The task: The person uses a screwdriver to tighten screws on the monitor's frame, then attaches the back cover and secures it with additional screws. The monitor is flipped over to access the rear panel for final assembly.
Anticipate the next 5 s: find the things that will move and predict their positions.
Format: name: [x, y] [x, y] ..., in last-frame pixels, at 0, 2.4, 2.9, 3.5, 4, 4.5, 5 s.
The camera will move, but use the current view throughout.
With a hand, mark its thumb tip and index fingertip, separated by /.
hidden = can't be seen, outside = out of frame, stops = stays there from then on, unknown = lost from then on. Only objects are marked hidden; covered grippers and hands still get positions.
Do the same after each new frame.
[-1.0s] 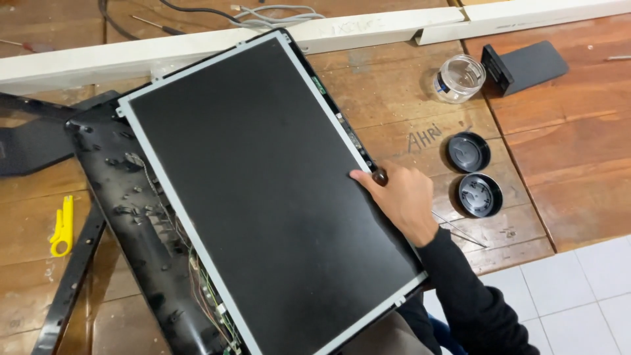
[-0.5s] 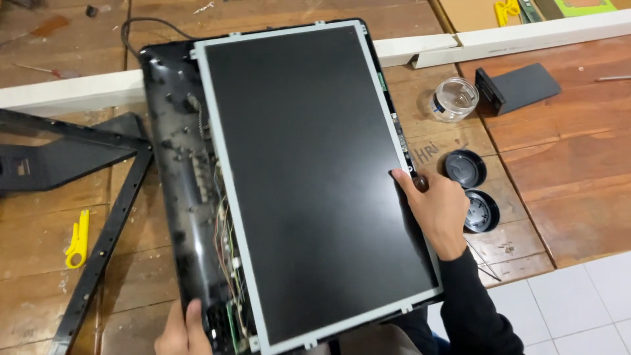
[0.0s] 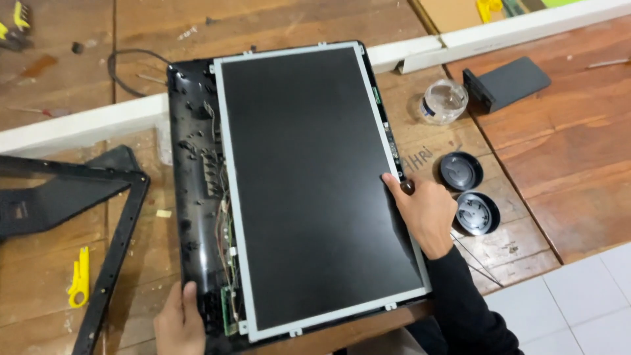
opened monitor with LCD panel: [296, 192] [265, 196] stops
long orange-handled screwdriver: [408, 187] [497, 250] [509, 252] [451, 293] [392, 267] [388, 272] [452, 260]
tiny screw: hidden [467, 227] [481, 230] [407, 276] [360, 258] stops
right hand: [387, 174]/[408, 201] [484, 238]/[473, 232] [491, 236]/[488, 237] [414, 282]/[413, 285] [372, 256]/[368, 255] [368, 260]/[364, 259] [424, 252]/[421, 240]

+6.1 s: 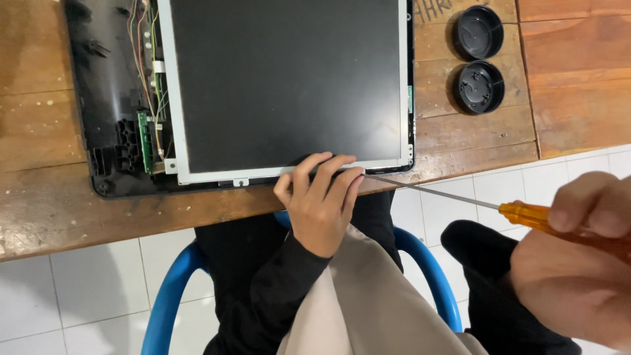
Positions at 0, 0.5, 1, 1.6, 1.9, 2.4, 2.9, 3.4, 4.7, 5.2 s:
long orange-handled screwdriver: hidden hidden [511, 198] [525, 175] [526, 176] [522, 187] [508, 195] [508, 191] [537, 206] [539, 178]
left hand: [357, 167]/[356, 172] [358, 167]/[357, 173] [360, 166]/[358, 171] [359, 167]/[360, 172] [358, 166]/[359, 172] [358, 162]/[360, 171] [362, 162]/[362, 167] [340, 167]/[358, 164] [532, 228]/[521, 187] [528, 196]/[531, 161]

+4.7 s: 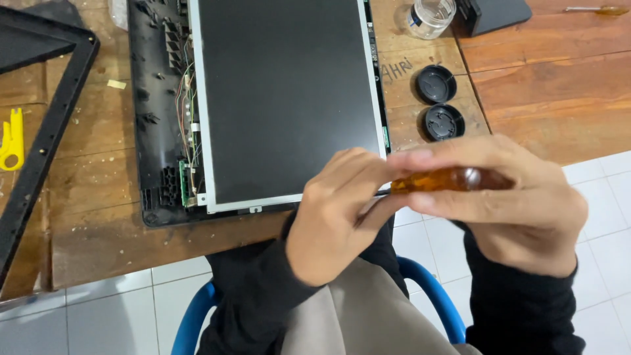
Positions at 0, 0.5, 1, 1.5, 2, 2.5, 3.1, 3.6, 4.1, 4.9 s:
long orange-handled screwdriver: [414, 182] [418, 167] [420, 168] [413, 184] [415, 189] [417, 203] [416, 193] [412, 213] [434, 198] [432, 189]
tiny screw: hidden hidden hidden [357, 194] [353, 193] [353, 193] [356, 196] [359, 197] [360, 199] [371, 196]
left hand: [415, 197]/[411, 175] [421, 182]/[423, 160] [363, 184]/[362, 158] [306, 184]/[308, 174] [304, 184]/[308, 175] [305, 185]/[309, 174] [306, 187]/[309, 176] [309, 191]/[311, 178] [327, 191]/[330, 180] [310, 176]/[317, 164]
right hand: [441, 193]/[420, 197] [436, 159]/[416, 157] [454, 168]/[432, 134] [469, 187]/[448, 165] [456, 197]/[458, 186] [463, 247]/[456, 214] [482, 215]/[453, 168] [486, 238]/[458, 227] [495, 177]/[532, 173] [465, 172]/[497, 193]

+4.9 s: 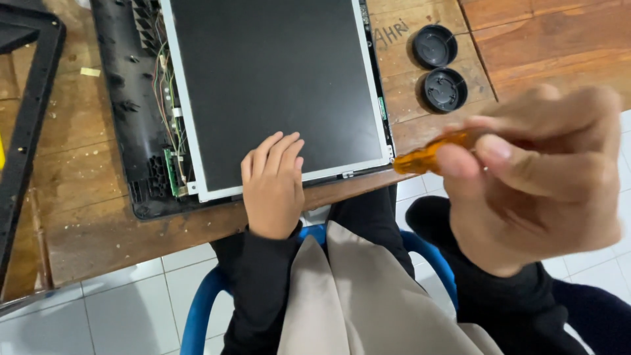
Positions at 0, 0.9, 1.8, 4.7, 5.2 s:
long orange-handled screwdriver: [414, 163] [422, 173] [416, 169] [419, 202] [421, 199]
right hand: [451, 140]/[486, 162] [458, 179]/[496, 164] [468, 182]/[461, 173] [497, 247]/[466, 197] [518, 216]/[462, 199]

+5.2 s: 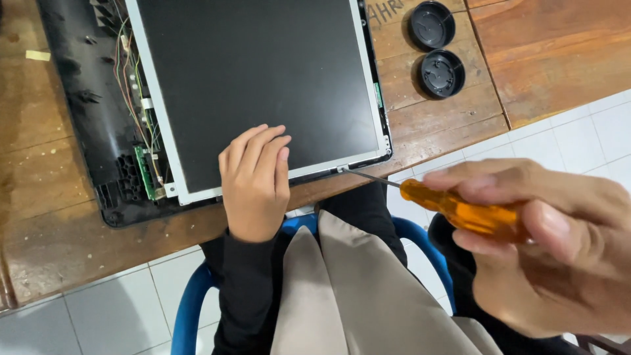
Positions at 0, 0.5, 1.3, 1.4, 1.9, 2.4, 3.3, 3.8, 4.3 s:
long orange-handled screwdriver: [418, 193] [413, 186] [420, 216] [424, 218] [434, 176] [419, 196] [434, 195] [425, 200] [437, 205]
right hand: [521, 212]/[461, 193] [505, 223]/[461, 185] [422, 222]/[484, 215] [431, 239]/[468, 205] [555, 199]/[540, 195] [509, 219]/[507, 205] [537, 245]/[555, 222] [540, 235]/[538, 205] [573, 275]/[563, 226]

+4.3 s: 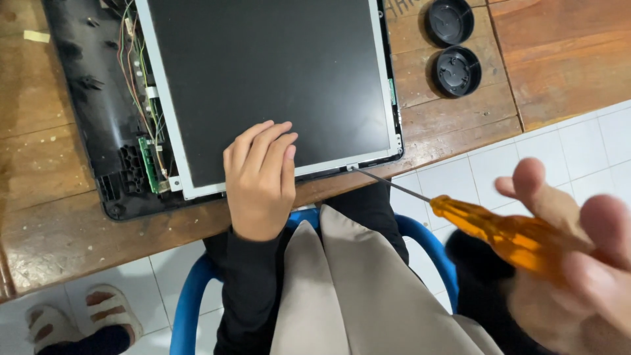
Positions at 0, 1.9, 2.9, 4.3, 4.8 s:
long orange-handled screwdriver: [449, 209] hidden [521, 71] [511, 89] [511, 89]
black plastic bezel frame: outside outside outside outside [21, 165]
left hand: [285, 145]/[295, 137] [352, 154]/[352, 162] [298, 215]/[298, 200] [137, 245]/[102, 243] [43, 222]/[12, 233]

